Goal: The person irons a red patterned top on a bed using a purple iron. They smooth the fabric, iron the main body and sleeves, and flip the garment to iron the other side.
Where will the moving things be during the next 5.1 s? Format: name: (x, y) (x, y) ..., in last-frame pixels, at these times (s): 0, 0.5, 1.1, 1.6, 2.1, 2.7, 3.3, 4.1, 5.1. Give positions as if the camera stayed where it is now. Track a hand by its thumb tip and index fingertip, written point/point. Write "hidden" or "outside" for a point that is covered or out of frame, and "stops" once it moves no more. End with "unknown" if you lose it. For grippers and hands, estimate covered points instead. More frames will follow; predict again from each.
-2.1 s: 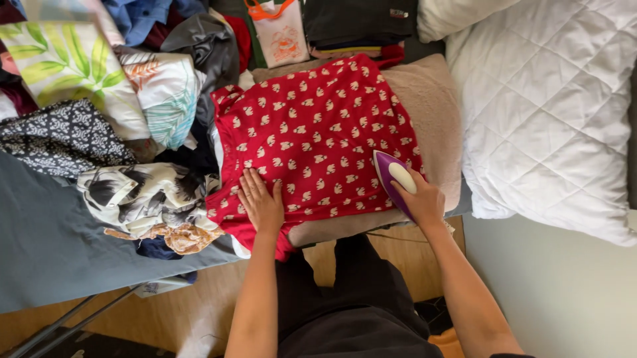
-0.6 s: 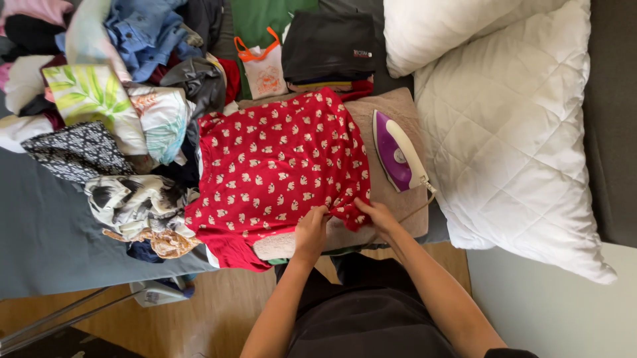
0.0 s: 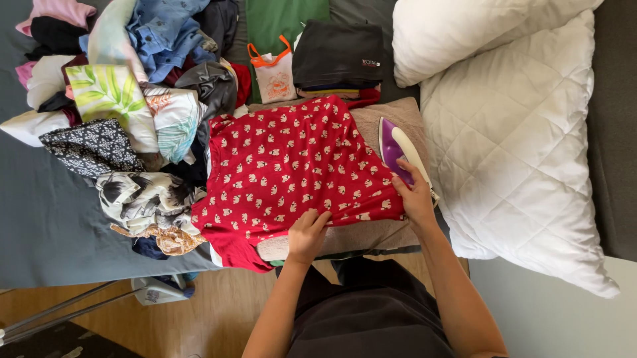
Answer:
purple and white iron: (402, 156) (402, 156) (402, 156) (391, 169) (315, 216) (334, 212) (266, 226) (302, 229) (256, 190)
red patterned top: (294, 171) (292, 167) (287, 174) (293, 182) (282, 178) (286, 179) (275, 177) (279, 177) (280, 174)
left hand: (325, 217)/(330, 213) (266, 213)/(278, 195) (306, 250)/(314, 230) (258, 227)/(268, 234) (232, 240)/(237, 249) (234, 244)/(234, 248) (225, 240)/(230, 247) (226, 237)/(232, 244) (245, 249)/(243, 260)
right hand: (389, 177)/(394, 161) (359, 162)/(364, 142) (380, 211)/(382, 208) (396, 167)/(410, 155) (330, 230)/(326, 212) (351, 220)/(349, 203) (281, 242)/(271, 227) (315, 248)/(310, 233) (285, 201)/(281, 185)

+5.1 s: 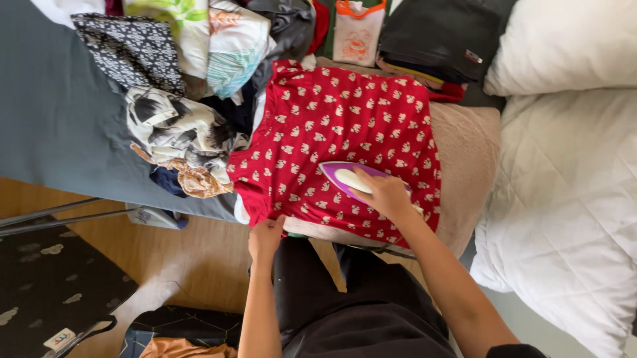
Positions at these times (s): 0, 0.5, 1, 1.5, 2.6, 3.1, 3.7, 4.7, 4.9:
purple and white iron: (362, 182) (336, 154) (331, 142) (327, 136) (364, 155) (301, 110) (384, 163) (444, 190) (495, 187)
red patterned top: (340, 149) (356, 147) (349, 148) (349, 148) (352, 145) (348, 145) (347, 152) (342, 153) (342, 153)
left hand: (284, 219)/(277, 227) (281, 141)/(272, 133) (260, 139)/(254, 138) (258, 144)/(251, 147) (246, 139)/(242, 141) (264, 119)/(257, 112) (264, 131)/(258, 122) (313, 159)/(295, 141) (351, 189)/(340, 163)
right hand: (353, 187)/(354, 168) (326, 161)/(329, 141) (323, 154)/(326, 135) (318, 142)/(329, 128) (363, 161)/(373, 146) (288, 121)/(293, 105) (381, 172)/(393, 155) (429, 194)/(443, 180) (481, 182)/(500, 173)

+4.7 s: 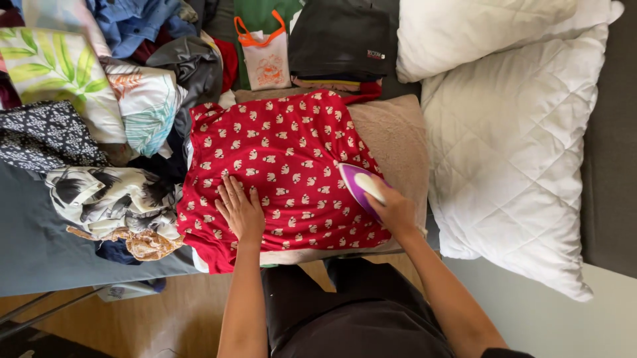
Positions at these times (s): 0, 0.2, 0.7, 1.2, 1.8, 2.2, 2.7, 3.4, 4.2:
purple and white iron: (366, 191) (406, 176) (405, 161) (415, 159) stops
red patterned top: (281, 174) (281, 174) (281, 174) (280, 172) (284, 173) (290, 177) (281, 173) (283, 156) (295, 169)
left hand: (254, 190)/(232, 178) (295, 210)/(277, 188) (318, 244)/(340, 220) (317, 232)/(330, 209) (307, 226)/(321, 209) (316, 235)/(325, 222) (273, 212)/(282, 200) (269, 221)/(272, 204) (281, 245)/(295, 227)
right hand: (366, 195)/(374, 178) (407, 171)/(421, 158) (398, 159)/(416, 137) (371, 181)/(383, 177) (388, 161)/(391, 164) (381, 191)/(388, 184) (389, 136)/(384, 138) (380, 149)/(390, 134) (392, 200)/(383, 188)

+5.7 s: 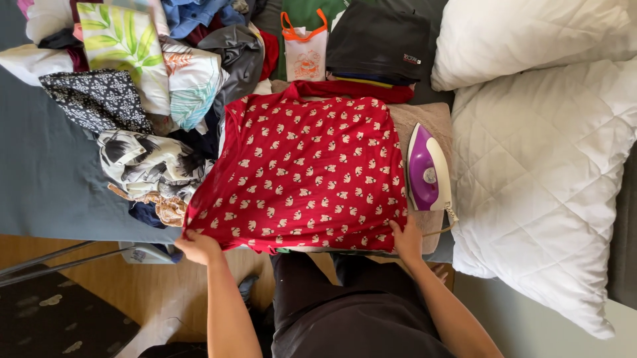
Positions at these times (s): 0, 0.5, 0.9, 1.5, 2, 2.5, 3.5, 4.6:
left hand: (188, 231)/(184, 231) (313, 188)/(297, 170) (338, 176)/(318, 157) (365, 172)/(365, 173) (367, 182)/(370, 183) (388, 201)/(372, 191) (372, 167)/(373, 164) (398, 256)/(399, 249)
right hand: (392, 220)/(402, 220) (388, 181)/(398, 169) (395, 178)/(399, 181) (382, 171)/(373, 174) (393, 133)/(400, 118) (385, 142)/(393, 143) (393, 112)/(402, 100) (395, 222)/(399, 221)

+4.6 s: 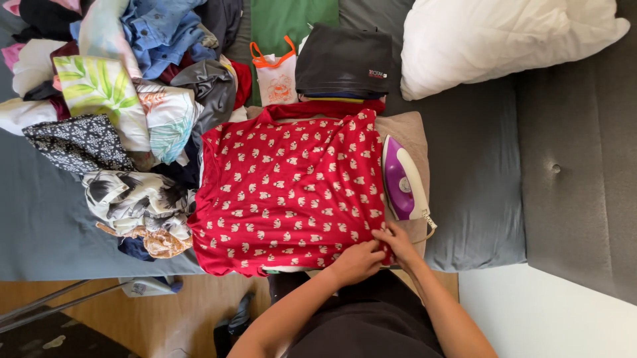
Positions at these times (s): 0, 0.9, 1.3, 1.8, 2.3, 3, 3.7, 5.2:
purple and white iron: (404, 180) (409, 180) (312, 202) (228, 195) (286, 196) (299, 181) (262, 152) (322, 148)
red patterned top: (291, 193) (289, 197) (278, 194) (279, 187) (276, 188) (281, 191) (285, 185) (275, 189)
left hand: (379, 265)/(379, 257) (270, 219)/(275, 219) (219, 212)/(204, 209) (204, 218)/(197, 221) (199, 222)/(193, 221) (195, 222)/(192, 224) (229, 154)/(206, 155) (197, 156)/(196, 159)
right hand: (372, 231)/(378, 229) (408, 184)/(423, 158) (301, 216)/(296, 199) (211, 207)/(206, 192) (278, 205)/(274, 191) (293, 184)/(298, 166) (242, 150)/(251, 135) (308, 135)/(321, 127)

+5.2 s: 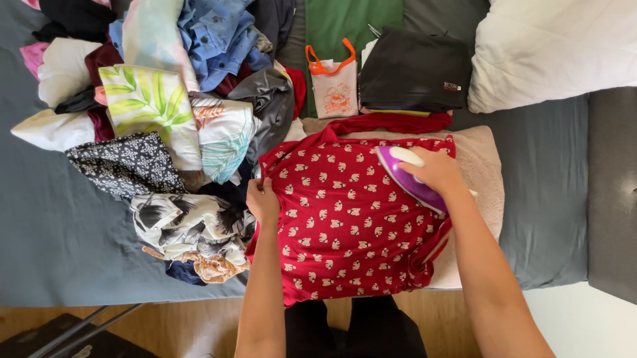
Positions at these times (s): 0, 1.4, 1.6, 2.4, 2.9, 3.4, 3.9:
purple and white iron: (412, 177) (485, 200) (486, 201) (494, 207) (494, 207) (488, 202) (440, 224)
red patterned top: (351, 216) (350, 208) (348, 209) (360, 215) (370, 232) (352, 235) (352, 240)
left hand: (267, 179)/(265, 182) (286, 178)/(259, 177) (275, 179)/(268, 178) (294, 199)/(283, 206) (259, 221)/(258, 219) (280, 220)/(259, 223) (281, 209)/(273, 210)
right hand: (401, 165)/(409, 153) (489, 192)/(504, 183) (487, 196)/(506, 184) (431, 225)/(457, 217) (477, 264)/(467, 256) (492, 215)/(519, 200) (442, 240)/(441, 218)

